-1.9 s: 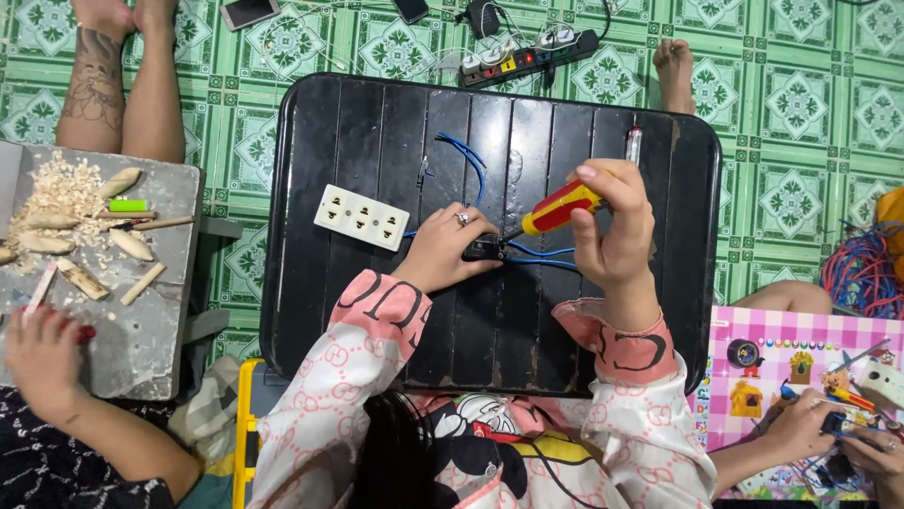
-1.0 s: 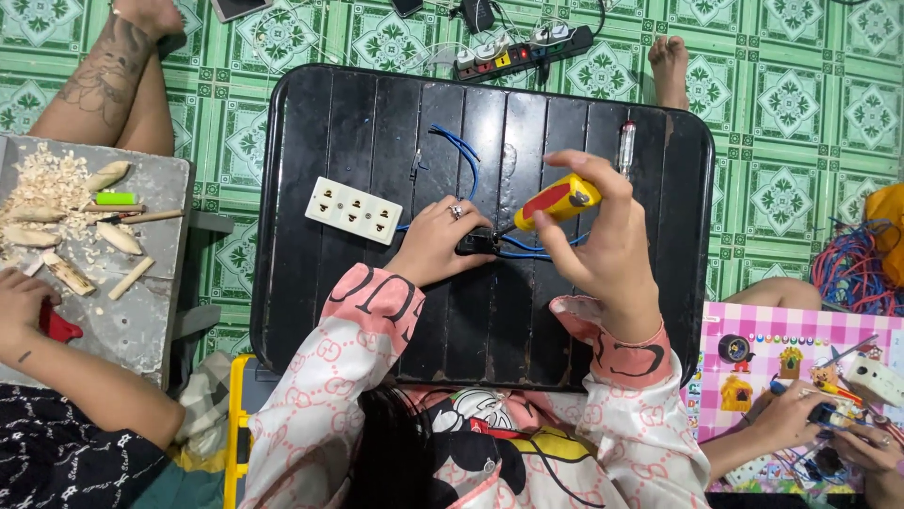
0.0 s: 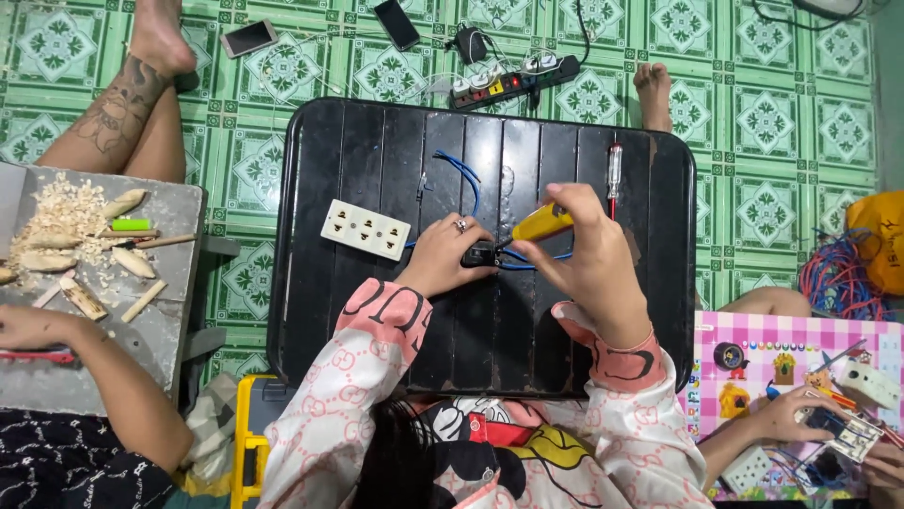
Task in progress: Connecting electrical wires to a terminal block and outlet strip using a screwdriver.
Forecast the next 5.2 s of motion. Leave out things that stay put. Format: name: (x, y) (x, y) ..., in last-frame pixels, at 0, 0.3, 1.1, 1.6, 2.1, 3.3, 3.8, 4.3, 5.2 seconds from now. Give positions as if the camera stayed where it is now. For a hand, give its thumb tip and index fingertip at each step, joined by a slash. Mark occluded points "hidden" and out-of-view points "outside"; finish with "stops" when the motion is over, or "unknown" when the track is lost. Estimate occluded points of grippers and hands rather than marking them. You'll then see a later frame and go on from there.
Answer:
yellow and red screwdriver: (541, 222) (540, 218) (554, 216) (550, 229) (551, 213) (555, 234) (556, 230) (550, 241) (554, 243)
white three-socket outlet strip: (366, 229) (366, 229) (366, 229) (371, 227) (381, 216) stops
right hand: (519, 235)/(549, 181) (520, 234)/(542, 184) (532, 216)/(562, 174) (537, 235)/(571, 202) (539, 232)/(565, 197) (534, 254)/(563, 211) (544, 244)/(559, 200) (548, 263)/(545, 237) (545, 267)/(552, 227)

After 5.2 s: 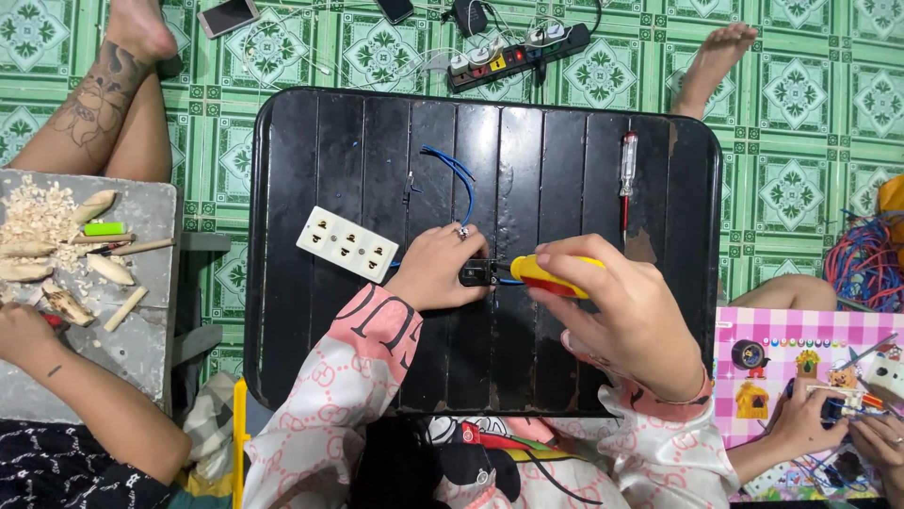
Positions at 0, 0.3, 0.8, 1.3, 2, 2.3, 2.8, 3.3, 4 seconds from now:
yellow and red screwdriver: (548, 273) (554, 268) (568, 295) (550, 293) (551, 300) (552, 299) (549, 297) (551, 295) (553, 289)
right hand: (538, 297)/(545, 257) (534, 267)/(574, 242) (555, 291)/(590, 270) (536, 297)/(558, 271) (530, 327)/(549, 288) (539, 313)/(553, 281) (530, 311)/(542, 277) (550, 311)/(561, 272) (559, 305)/(562, 286)

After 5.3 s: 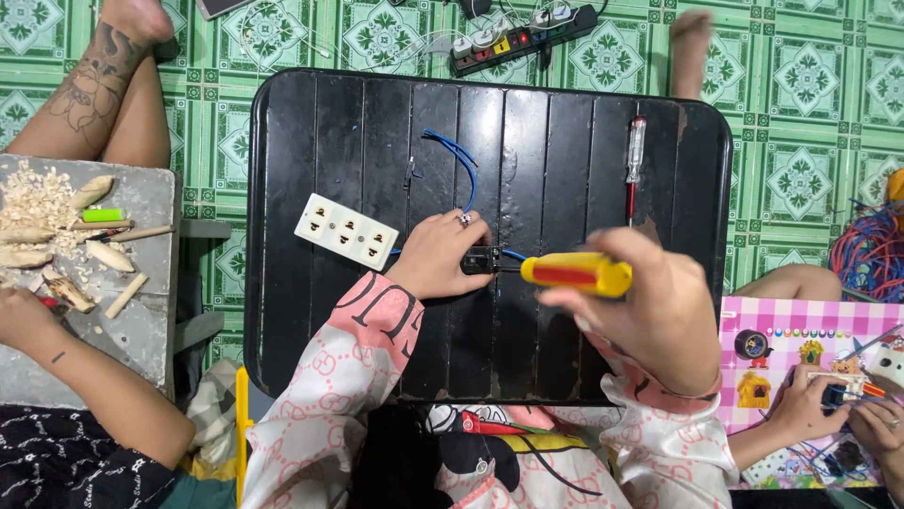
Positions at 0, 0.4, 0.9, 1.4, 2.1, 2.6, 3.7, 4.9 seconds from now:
yellow and red screwdriver: (568, 273) (559, 278) (561, 249) (559, 280) (551, 284) (562, 271) (566, 307) (553, 282)
right hand: (548, 300)/(583, 250) (532, 300)/(571, 248) (546, 270)/(580, 208) (551, 296)/(569, 248) (535, 313)/(548, 258) (545, 285)/(576, 230) (555, 352)/(560, 283) (557, 305)/(556, 264)

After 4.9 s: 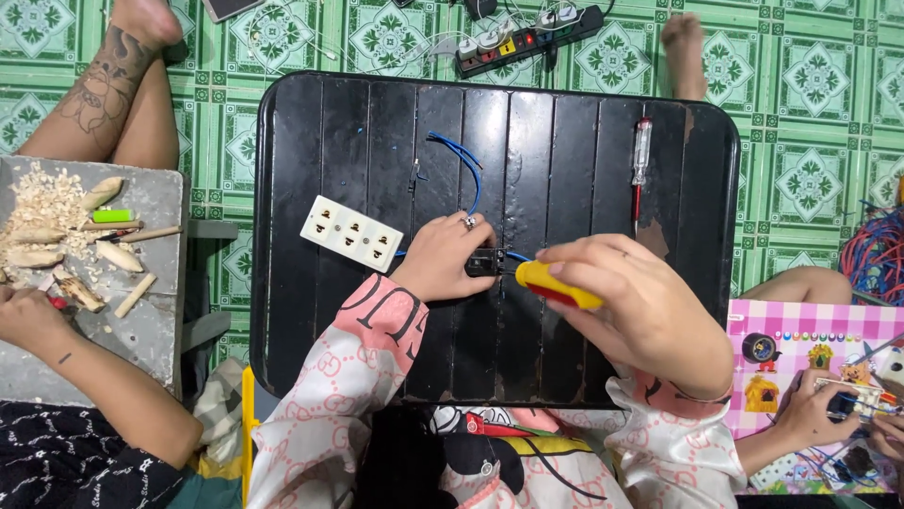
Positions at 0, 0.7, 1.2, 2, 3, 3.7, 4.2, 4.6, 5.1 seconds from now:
yellow and red screwdriver: (552, 284) (546, 270) (767, 248) (750, 231) (618, 285) (537, 291) (534, 288) (535, 301) (533, 301)
black terminal block with blue wires: (484, 263) (483, 264) (489, 267) (488, 270) (475, 279) (485, 272) stops
left hand: (491, 276)/(487, 245) (488, 278)/(487, 246) (495, 275)/(516, 246) (527, 281)/(536, 272) (493, 265)/(451, 189) (516, 273)/(524, 276) (504, 278)/(515, 272) (510, 281)/(518, 285) (516, 281)/(515, 280)
right hand: (557, 308)/(555, 266) (522, 273)/(556, 240) (812, 218)/(799, 202) (791, 213)/(772, 202) (654, 280)/(684, 255) (536, 302)/(531, 261) (521, 317)/(535, 267) (527, 310)/(517, 292) (535, 303)/(525, 282)

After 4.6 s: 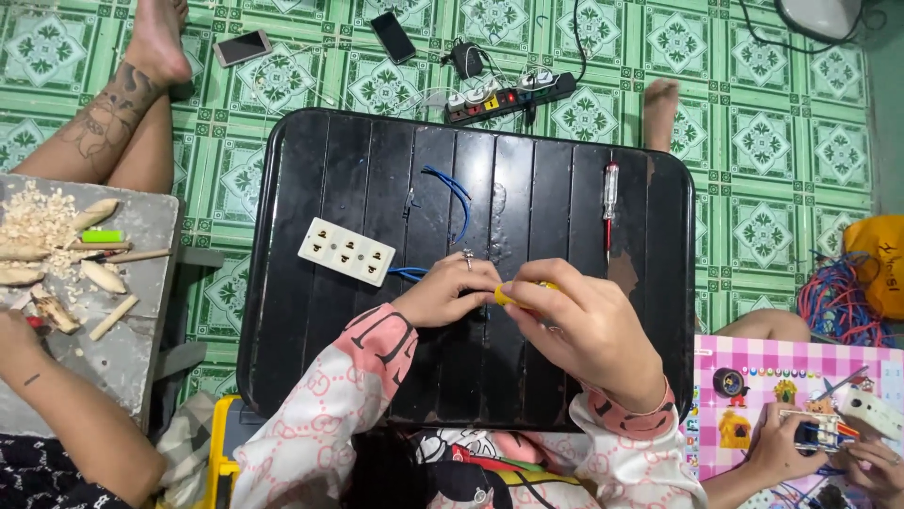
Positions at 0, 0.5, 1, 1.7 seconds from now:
right hand: (515, 305)/(507, 283) (523, 298)/(514, 274) (518, 313)/(520, 272) (509, 294)/(524, 262)

